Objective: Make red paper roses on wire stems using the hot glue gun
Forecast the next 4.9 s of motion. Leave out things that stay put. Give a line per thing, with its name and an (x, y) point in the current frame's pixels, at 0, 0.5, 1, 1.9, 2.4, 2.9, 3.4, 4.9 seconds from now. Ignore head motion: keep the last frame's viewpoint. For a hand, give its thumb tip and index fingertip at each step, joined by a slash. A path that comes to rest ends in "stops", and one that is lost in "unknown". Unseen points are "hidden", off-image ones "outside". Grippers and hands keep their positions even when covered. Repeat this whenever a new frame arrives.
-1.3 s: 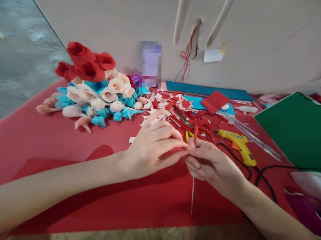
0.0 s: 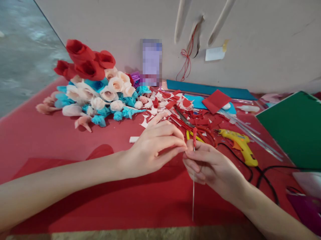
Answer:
wire stem with red paper bud: (194, 149) (205, 148) (204, 146) (201, 147) (202, 146) (197, 146) (197, 148) (200, 150)
left hand: (182, 146)/(186, 151) (188, 148)/(188, 149) (184, 146)/(184, 150) (185, 145)/(185, 148) (176, 131)/(171, 146) (180, 142)/(174, 149) (183, 148)/(188, 151) (178, 148)/(186, 152)
right hand: (184, 152)/(196, 160) (188, 148)/(193, 156) (187, 145)/(194, 154) (189, 145)/(196, 154) (189, 144)/(196, 153) (188, 142)/(192, 150) (186, 146)/(195, 156) (190, 149)/(197, 157)

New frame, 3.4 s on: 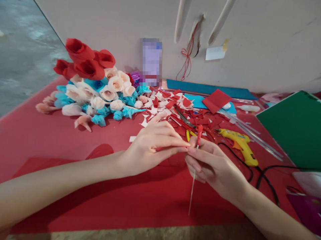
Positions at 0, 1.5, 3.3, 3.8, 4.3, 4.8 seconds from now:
wire stem with red paper bud: (198, 148) (200, 150) hidden hidden (198, 155) (202, 155)

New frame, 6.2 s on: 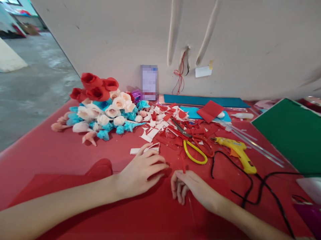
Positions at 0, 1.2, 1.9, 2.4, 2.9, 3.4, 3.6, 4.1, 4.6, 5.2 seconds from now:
wire stem with red paper bud: (185, 173) (184, 173) (184, 173) (184, 173) (184, 173) (185, 170) (189, 169) (221, 160) (195, 160) (193, 159)
red paper petal: hidden hidden hidden hidden (158, 175) (164, 169) (165, 168) (191, 156) (186, 149) (187, 155)
left hand: (163, 171)/(169, 171) (163, 174)/(166, 177) (162, 174)/(165, 178) (162, 175)/(164, 178) (162, 172)/(164, 176) (164, 166)/(163, 160) (168, 164)/(163, 157) (192, 161)/(197, 145) (186, 148)/(197, 143) (186, 156)/(201, 153)
right hand: (174, 171)/(174, 191) (173, 171)/(173, 191) (173, 170)/(173, 192) (172, 170)/(173, 191) (173, 170)/(173, 191) (175, 168)/(173, 185) (172, 171)/(173, 173) (189, 160)/(199, 176) (190, 166)/(190, 181) (194, 165)/(191, 180)

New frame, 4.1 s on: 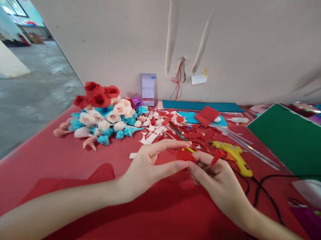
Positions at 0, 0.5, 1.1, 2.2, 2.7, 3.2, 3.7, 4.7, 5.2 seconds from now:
wire stem with red paper bud: (213, 163) (190, 163) (188, 162) (186, 160) (188, 163) (189, 164) (189, 168) (186, 176) (188, 180)
red paper petal: (185, 159) (180, 153) (182, 158) (181, 158) (187, 154) (190, 158) (191, 163) (178, 173) (179, 177)
left hand: (187, 163)/(191, 149) (181, 152)/(191, 147) (181, 159)/(194, 156) (185, 161)/(194, 155) (180, 157)/(191, 153) (187, 169)/(192, 168) (186, 172)/(193, 173) (181, 177)/(186, 174) (179, 179)/(191, 172)
right hand: (185, 163)/(193, 178) (185, 168)/(186, 183) (188, 168)/(187, 181) (184, 164)/(181, 165) (189, 161)/(186, 173) (183, 169)/(181, 175) (182, 174)/(182, 183) (189, 180)/(185, 187) (187, 183)/(198, 200)

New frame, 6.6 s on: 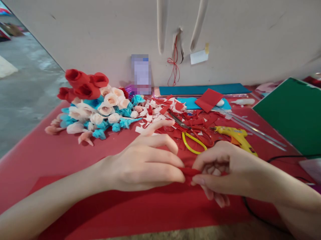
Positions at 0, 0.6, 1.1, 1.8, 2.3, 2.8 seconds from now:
wire stem with red paper bud: (193, 175) (193, 170) (192, 169) (192, 155) (191, 145) (186, 139)
red paper petal: (188, 173) (188, 169) (186, 168) (182, 153) (180, 148) (176, 143)
left hand: (175, 174)/(181, 180) (180, 170)/(182, 177) (178, 167)/(176, 177) (175, 152)/(175, 159) (169, 147)/(173, 155) (168, 146)/(170, 152)
right hand: (191, 179)/(200, 190) (190, 176)/(191, 182) (198, 166)/(192, 169) (245, 127)/(243, 139) unknown

